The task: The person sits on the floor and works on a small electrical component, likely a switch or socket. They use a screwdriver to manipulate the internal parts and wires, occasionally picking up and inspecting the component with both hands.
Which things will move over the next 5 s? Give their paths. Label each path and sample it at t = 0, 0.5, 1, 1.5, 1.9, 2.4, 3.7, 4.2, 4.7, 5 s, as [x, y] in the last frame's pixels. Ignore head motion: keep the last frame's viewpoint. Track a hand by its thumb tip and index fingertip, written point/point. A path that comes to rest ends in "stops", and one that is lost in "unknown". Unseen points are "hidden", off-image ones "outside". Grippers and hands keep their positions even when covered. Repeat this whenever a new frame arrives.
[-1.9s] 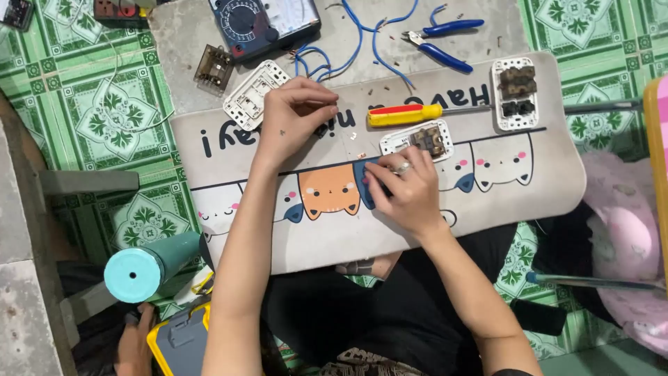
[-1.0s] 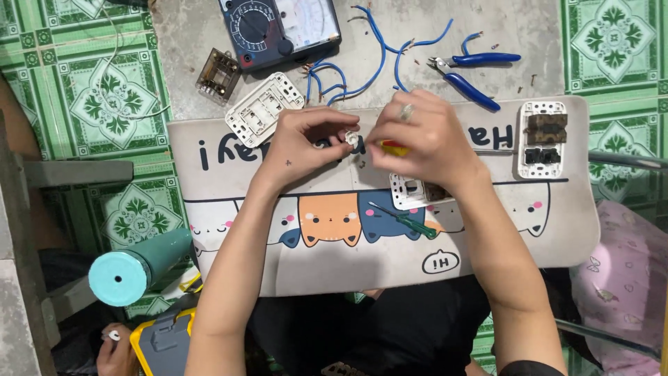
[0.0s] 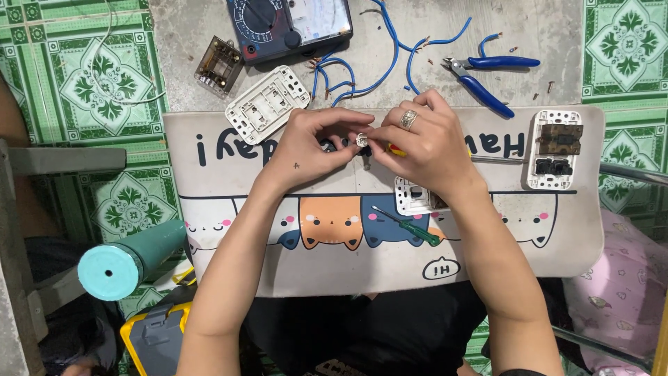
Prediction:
left hand: [357, 147]/[371, 117] [356, 144]/[369, 112] [356, 144]/[370, 109] [356, 147]/[369, 111] [359, 143]/[372, 110] [359, 145]/[373, 114] [373, 137]/[371, 117] [356, 128]/[370, 124] [358, 130]/[373, 128] [361, 137]/[369, 136]
right hand: [368, 131]/[375, 139] [368, 128]/[373, 135] [378, 127]/[375, 131] [371, 138]/[369, 139] [372, 135]/[370, 138] [378, 131]/[378, 129] [378, 126]/[376, 128] [396, 119]/[397, 121] [380, 129]/[381, 133] [383, 128]/[385, 128]

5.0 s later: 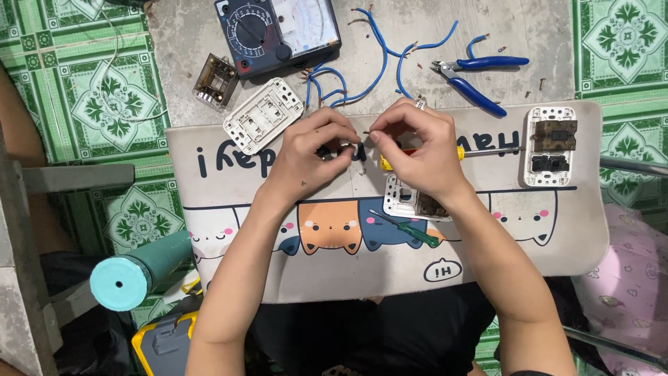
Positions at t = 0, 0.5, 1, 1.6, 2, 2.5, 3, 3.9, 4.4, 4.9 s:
small white switch rocker: hidden [340, 143] [343, 136] [350, 138] [361, 142] [358, 149] [357, 152] [333, 114] [334, 119] [333, 120]
tiny metal contact strip: [366, 133] [382, 125] [371, 136] [367, 132] [361, 132] hidden hidden hidden hidden hidden
left hand: [352, 143]/[359, 141] [346, 141]/[355, 140] [351, 147]/[352, 126] [353, 149]/[354, 123] [365, 155]/[358, 130] [365, 157]/[357, 136] [365, 161]/[360, 143] [341, 125]/[333, 102] [341, 130]/[335, 108] [337, 130]/[332, 108]
right hand: [373, 133]/[374, 132] [386, 124]/[385, 120] [375, 141]/[373, 133] [376, 138]/[370, 133] [377, 134]/[366, 138] [367, 145]/[361, 142] [363, 151]/[365, 131] [371, 163]/[366, 157] [357, 168]/[366, 170] [366, 175]/[368, 174]

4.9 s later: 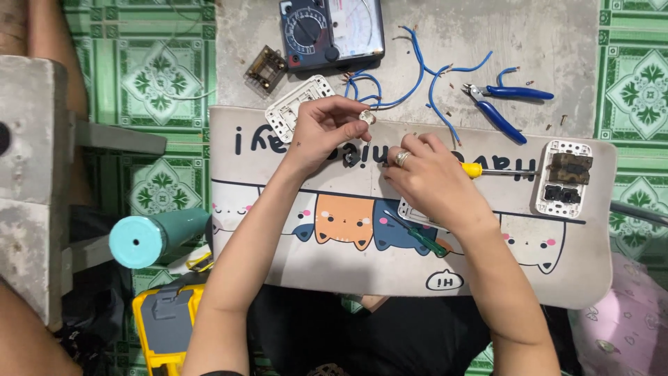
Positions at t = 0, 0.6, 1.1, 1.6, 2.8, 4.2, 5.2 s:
small white switch rocker: [367, 118] [345, 109] [355, 121] [386, 132] [389, 132] [383, 132] [382, 147]
left hand: [369, 128]/[368, 108] [341, 110]/[342, 94] [356, 128]/[357, 108] [390, 147]/[388, 121] [395, 146]/[392, 122] [388, 147]/[383, 121] [385, 166]/[378, 140]
right hand: [387, 176]/[389, 175] [385, 194]/[388, 188] [389, 172]/[389, 165] [400, 132]/[401, 126] [395, 131]/[403, 113] [390, 138]/[391, 131] [387, 148]/[386, 146]

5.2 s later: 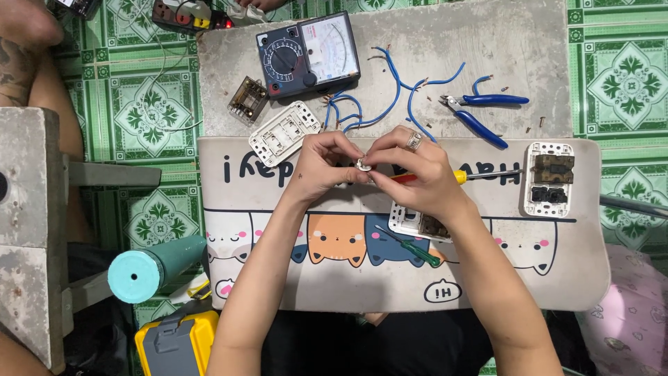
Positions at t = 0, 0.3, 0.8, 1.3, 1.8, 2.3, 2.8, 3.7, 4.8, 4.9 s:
small white switch rocker: [363, 164] [364, 162] [357, 141] [357, 142] [345, 130] [336, 125] [347, 130] [366, 148] [361, 145] [359, 144]
left hand: [370, 181]/[360, 157] [372, 178]/[363, 155] [363, 156]/[360, 131] [362, 155]/[360, 132] [347, 139]/[346, 120] [337, 132]/[336, 112] [352, 142]/[345, 119] [370, 158]/[367, 137] [368, 155]/[368, 136] [364, 153]/[366, 134]
right hand: [366, 165]/[365, 164] [368, 160]/[365, 165] [386, 166]/[393, 162] [377, 185]/[382, 180] [380, 163]/[381, 166] [357, 165]/[358, 166] [363, 159]/[363, 159] [374, 157]/[363, 162] [380, 152]/[362, 154] [380, 151]/[362, 152]

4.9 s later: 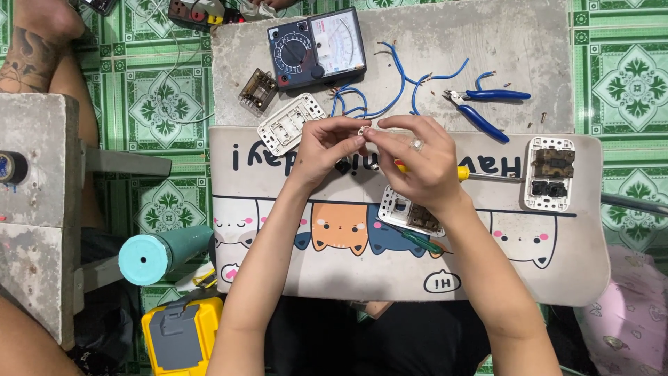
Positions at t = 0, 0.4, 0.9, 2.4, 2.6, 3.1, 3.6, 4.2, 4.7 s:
small white switch rocker: [363, 131] [362, 128] [355, 121] [366, 130] [361, 134] [306, 181] [348, 212] stops
small black switch housing: [342, 166] [342, 166] [342, 166] [342, 166] [342, 166] [342, 166] [342, 166] [356, 157] [369, 120]
tiny metal contact strip: hidden hidden hidden [378, 132] [378, 134] [376, 158] [383, 152] hidden hidden
left hand: [368, 141]/[370, 123] [360, 135]/[367, 118] [352, 127]/[359, 111] [363, 134]/[370, 114] [361, 141]/[369, 124] [302, 200]/[308, 178] [336, 224]/[345, 204] [358, 168]/[367, 160] [361, 122]/[371, 114]
right hand: [383, 136]/[366, 136] [387, 144]/[385, 145] [375, 170]/[381, 166] [388, 142]/[384, 130] [391, 141]/[384, 129] [389, 159]/[381, 155] [396, 146]/[384, 147] [402, 146]/[393, 138] [416, 126]/[416, 124]

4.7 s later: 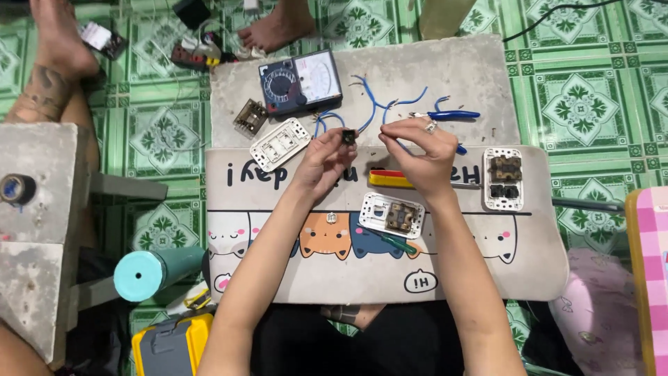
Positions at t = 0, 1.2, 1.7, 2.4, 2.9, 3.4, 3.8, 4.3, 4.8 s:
small black switch housing: [348, 137] [365, 158] [367, 161] [364, 157] [364, 154] [365, 155] [364, 151] [363, 148] [359, 147]
left hand: [339, 135]/[347, 129] [353, 149]/[362, 144] [355, 156]/[363, 151] [353, 151]/[360, 146] [353, 147]/[362, 143] [355, 149]/[364, 143] [352, 152]/[356, 142] [357, 152]/[357, 132] [349, 145]/[351, 132]
right hand: [380, 132]/[379, 129] [367, 154]/[367, 160] [365, 156]/[362, 163] [361, 164]/[357, 156] [361, 159]/[357, 152] [363, 160]/[359, 155] [361, 157]/[357, 151] [364, 146]/[361, 145] [365, 145]/[361, 142]

